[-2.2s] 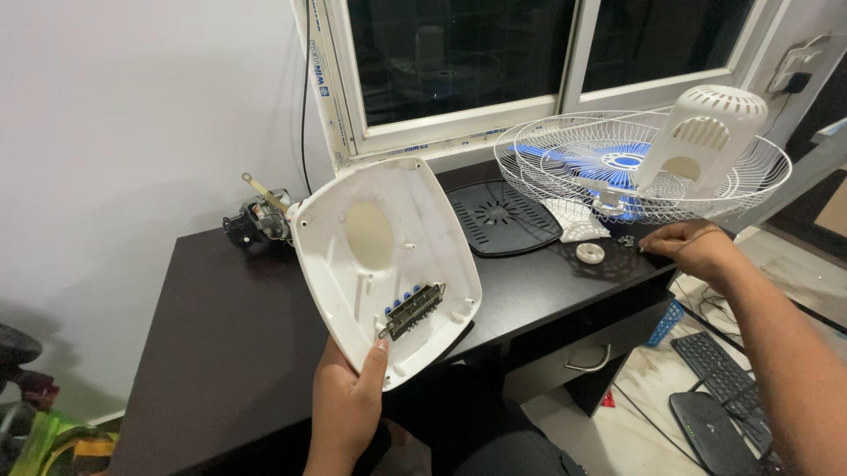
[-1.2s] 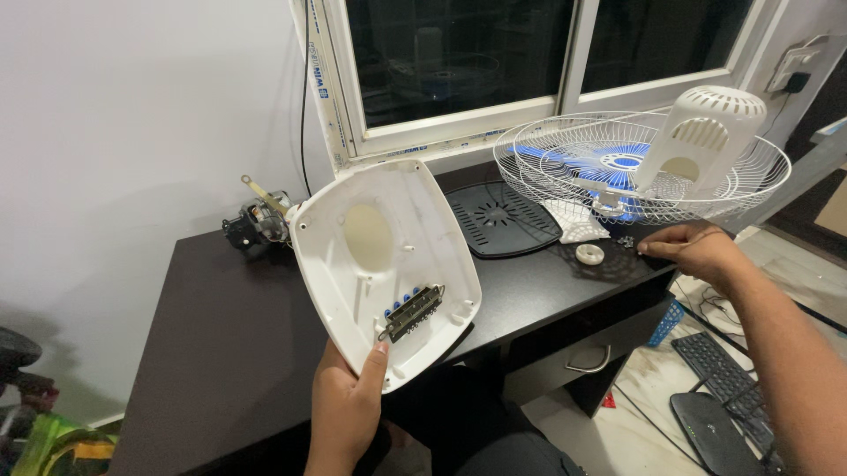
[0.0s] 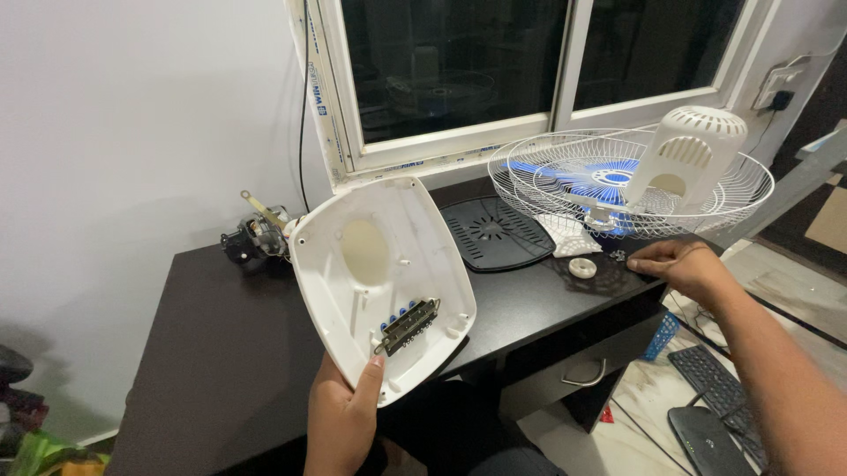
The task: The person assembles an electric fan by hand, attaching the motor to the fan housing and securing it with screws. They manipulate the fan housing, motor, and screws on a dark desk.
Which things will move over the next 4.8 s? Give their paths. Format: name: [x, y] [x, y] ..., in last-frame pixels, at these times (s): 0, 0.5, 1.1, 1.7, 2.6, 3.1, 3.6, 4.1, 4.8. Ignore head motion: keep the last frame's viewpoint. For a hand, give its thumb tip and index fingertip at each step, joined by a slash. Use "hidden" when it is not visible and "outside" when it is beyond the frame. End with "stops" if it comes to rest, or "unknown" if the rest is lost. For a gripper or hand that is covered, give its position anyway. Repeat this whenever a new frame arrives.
white fan stand housing with attached motor: [381, 286] [383, 286] [367, 297] [320, 289] [332, 284] [335, 282] [333, 282] [330, 284] [334, 298]
switch assembly with blue buttons: [409, 325] [410, 325] [379, 339] [334, 333] [340, 329] [342, 325] [342, 328] [339, 334] [433, 304]
left hand: [377, 353]/[366, 345] [376, 356]/[366, 342] [327, 355]/[318, 338] [289, 344]/[237, 314] [306, 357]/[298, 322] [308, 352]/[303, 329] [305, 348]/[304, 329] [304, 358]/[301, 331] [305, 363]/[304, 334]
right hand: [631, 266]/[633, 261] [636, 260]/[635, 256] [569, 300]/[550, 297] [371, 334]/[376, 301] [368, 339]/[370, 311] [373, 333]/[374, 304] [371, 337]/[369, 309] [368, 345]/[366, 313] [456, 286]/[454, 284]

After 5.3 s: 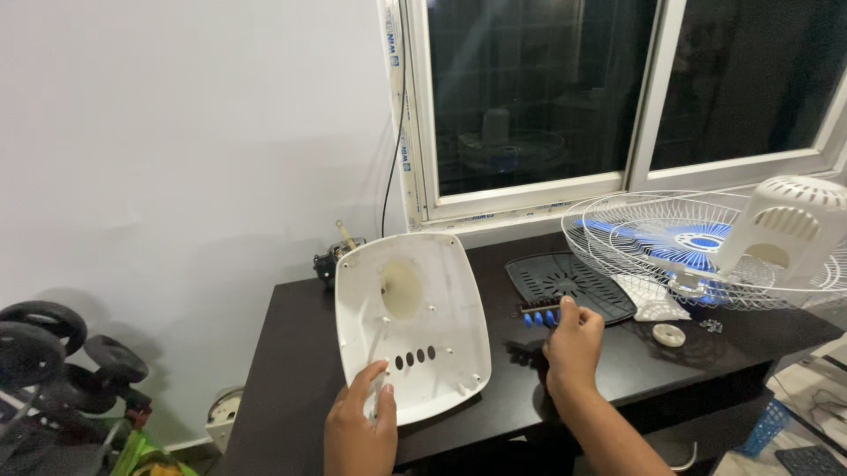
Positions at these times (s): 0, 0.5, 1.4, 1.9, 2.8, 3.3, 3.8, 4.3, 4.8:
white fan stand housing with attached motor: [412, 325] [406, 327] [388, 337] [320, 352] [278, 345] [280, 335] [301, 327] [315, 318] [311, 306]
switch assembly with blue buttons: [544, 313] [526, 298] [526, 295] [545, 309] stops
left hand: [385, 389]/[383, 361] [377, 385]/[375, 364] [352, 398]/[344, 374] [387, 395]/[305, 381] [315, 422]/[299, 373] [292, 405]/[270, 374] [255, 410]/[242, 390] [257, 390]/[193, 404] [387, 318]/[390, 315]
right hand: [568, 297]/[567, 306] [546, 291]/[550, 306] [506, 296]/[510, 294] [445, 355]/[455, 345] [462, 334]/[472, 327] [475, 324]/[488, 317] [486, 319]/[495, 325] [486, 333]/[494, 337] [487, 333]/[495, 333]

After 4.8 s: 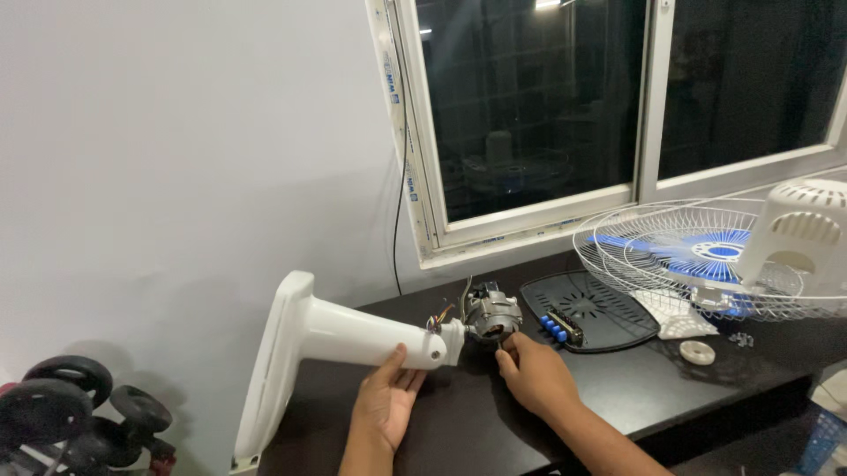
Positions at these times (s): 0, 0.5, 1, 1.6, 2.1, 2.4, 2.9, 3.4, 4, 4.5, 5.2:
white fan stand housing with attached motor: [324, 341] [325, 346] [322, 350] [322, 358] [318, 365] [312, 367] [319, 366] [333, 363] stops
thin screwdriver: hidden hidden hidden hidden hidden hidden hidden hidden hidden [493, 361] [468, 361]
left hand: [401, 348]/[404, 344] [405, 345]/[402, 339] [409, 355]/[403, 347] [415, 355]/[411, 345] [408, 360]/[393, 337] [397, 349]/[402, 349] [410, 365]/[409, 354] [420, 368]/[411, 334] [424, 364]/[411, 331] [425, 371]/[413, 334] [427, 373]/[416, 331]
right hand: [502, 356]/[510, 355] [501, 355]/[508, 355] [499, 357]/[507, 358] [499, 354]/[506, 353] [502, 348]/[504, 348] [497, 354]/[503, 351] [532, 344]/[512, 341] [520, 329]/[515, 315] [479, 359]/[462, 356] [477, 364]/[475, 362] [476, 364]/[464, 353]

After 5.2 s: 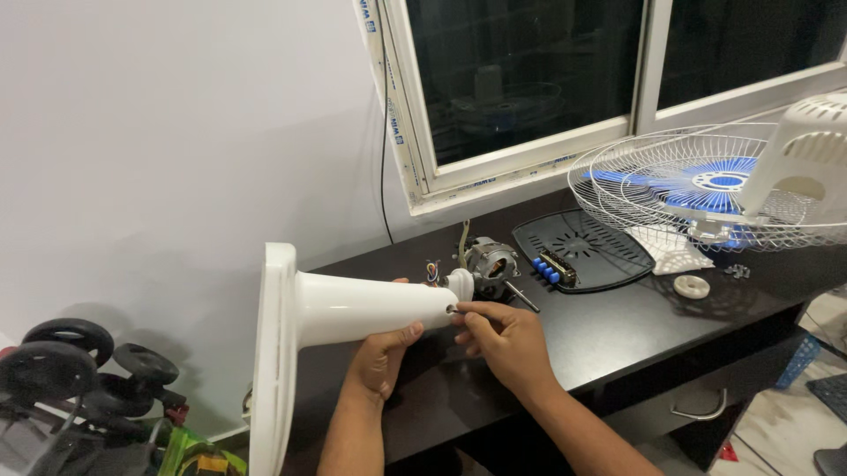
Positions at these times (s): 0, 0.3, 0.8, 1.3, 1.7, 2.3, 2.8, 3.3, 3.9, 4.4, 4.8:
right hand: [469, 314]/[457, 304] [467, 317]/[463, 318] [466, 319]/[467, 323] [464, 321]/[466, 323] [460, 325]/[466, 325] [459, 322]/[468, 325] [465, 331]/[466, 320] [465, 321]/[473, 313] [467, 315]/[457, 330] [464, 316]/[458, 325] [466, 315]/[461, 322]

